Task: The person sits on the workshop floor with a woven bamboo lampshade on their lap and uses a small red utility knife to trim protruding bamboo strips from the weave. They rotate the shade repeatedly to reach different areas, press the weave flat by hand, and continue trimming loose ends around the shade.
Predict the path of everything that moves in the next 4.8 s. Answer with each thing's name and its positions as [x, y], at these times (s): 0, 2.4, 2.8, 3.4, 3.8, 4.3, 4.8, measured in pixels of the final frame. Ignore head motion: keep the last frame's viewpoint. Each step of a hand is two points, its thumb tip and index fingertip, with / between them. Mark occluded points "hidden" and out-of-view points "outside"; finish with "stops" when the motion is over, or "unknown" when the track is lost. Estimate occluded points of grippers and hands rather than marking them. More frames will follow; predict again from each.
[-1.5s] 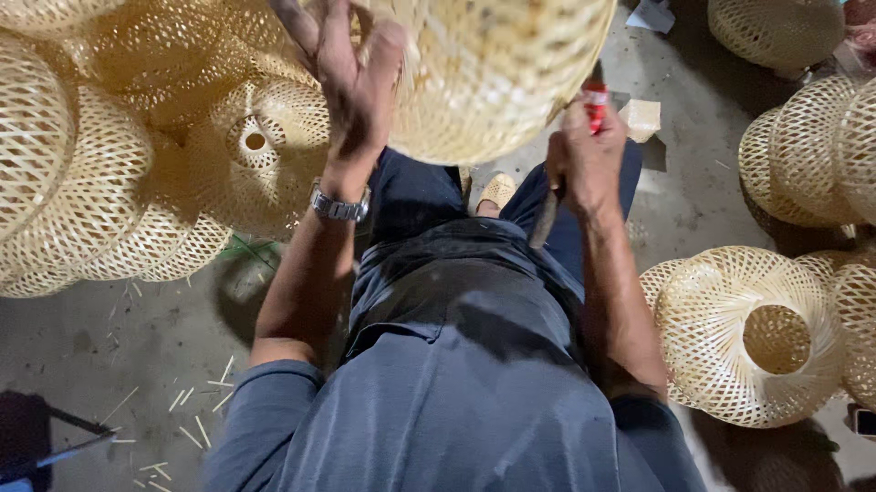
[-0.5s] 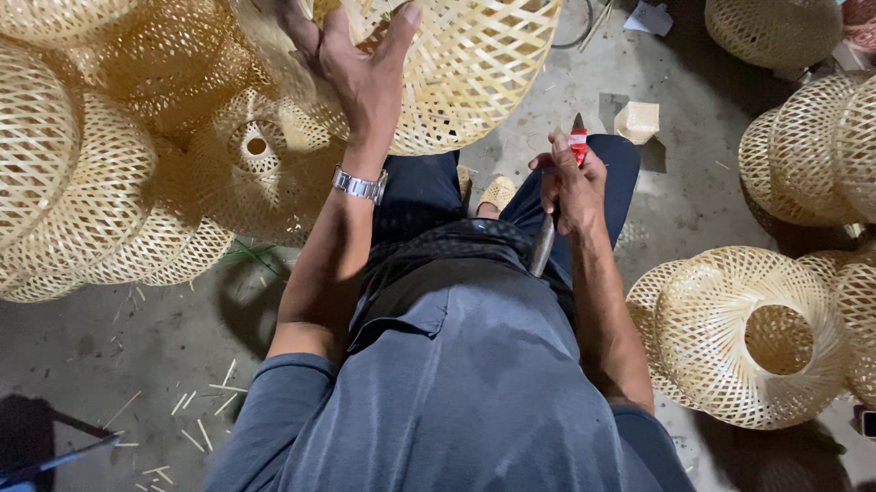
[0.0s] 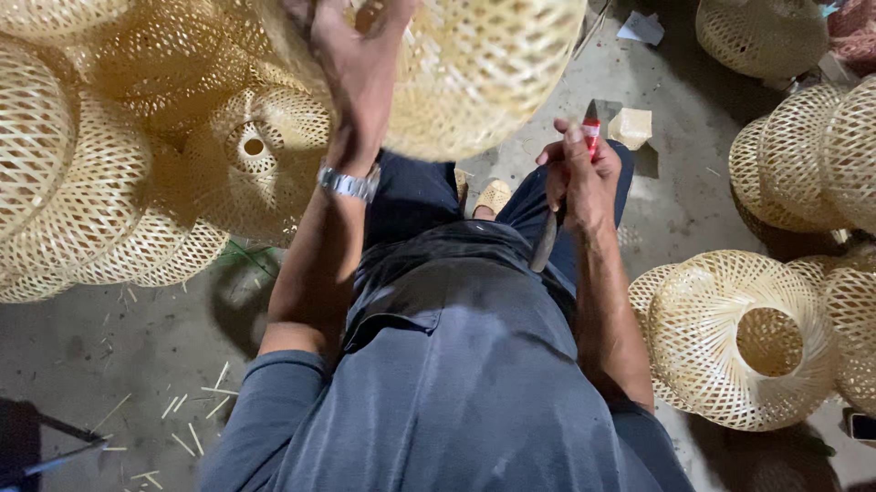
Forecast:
woven bamboo lampshade: [431, 34] hidden [445, 49] [419, 7] outside outside outside
red utility knife with long metal handle: [576, 167] [564, 168] [561, 167] [573, 172] [574, 172] [539, 172] [560, 66]
right hand: [575, 128]/[555, 126] [527, 155]/[545, 104] [538, 149]/[535, 121] [577, 141]/[565, 144] [579, 135]/[566, 135] [553, 108]/[514, 125] [553, 71]/outside

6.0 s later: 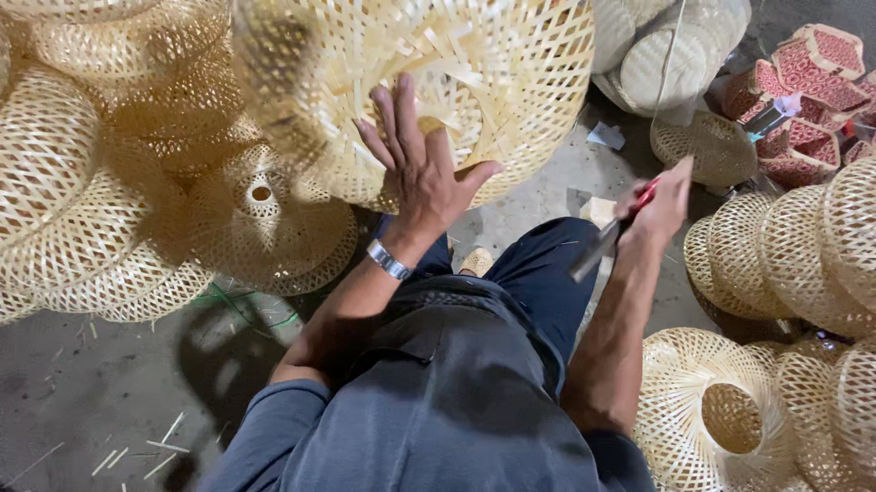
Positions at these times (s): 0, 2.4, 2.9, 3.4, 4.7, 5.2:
woven bamboo lampshade: [411, 75] [471, 200] [465, 212] [484, 210] [442, 197] [431, 194]
red utility knife with long metal handle: [623, 219] [567, 243] [555, 248] hidden hidden hidden
left hand: [494, 164]/[444, 140] [367, 150]/[368, 146] [466, 245]/[491, 196] [463, 262]/[484, 176] [473, 260]/[476, 180] [472, 263]/[468, 158]
right hand: [677, 167]/[655, 169] [532, 224]/[576, 194] [531, 227]/[560, 204] [564, 270]/[568, 228] [488, 254]/[477, 217] [487, 250]/[476, 214]

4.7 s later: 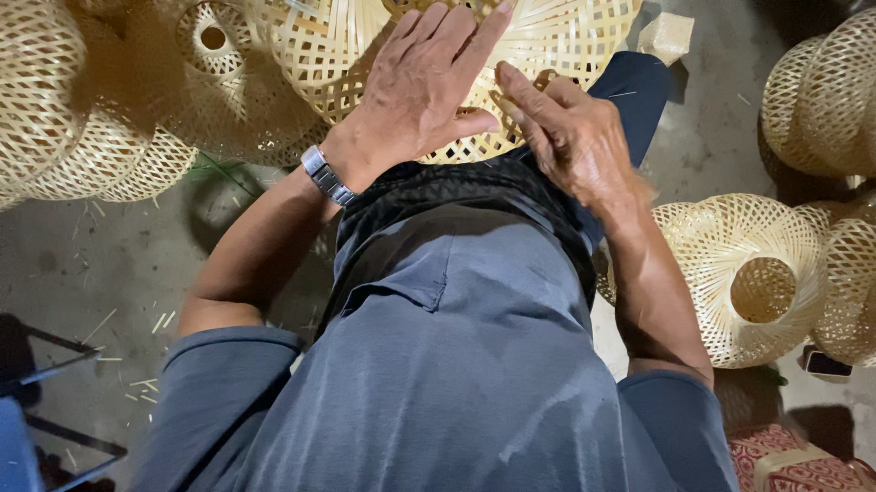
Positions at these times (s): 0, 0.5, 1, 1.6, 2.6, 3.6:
woven bamboo lampshade: [452, 34] [436, 30] [391, 18] outside outside outside
red utility knife with long metal handle: hidden hidden hidden [649, 89] [574, 41] [682, 111]
left hand: [492, 122]/[499, 4] [491, 126]/outside outside outside outside outside
right hand: [511, 114]/[499, 64] [511, 110]/[498, 61] [580, 84]/[585, 46] [642, 65]/[679, 22] [561, 37]/outside [789, 36]/outside

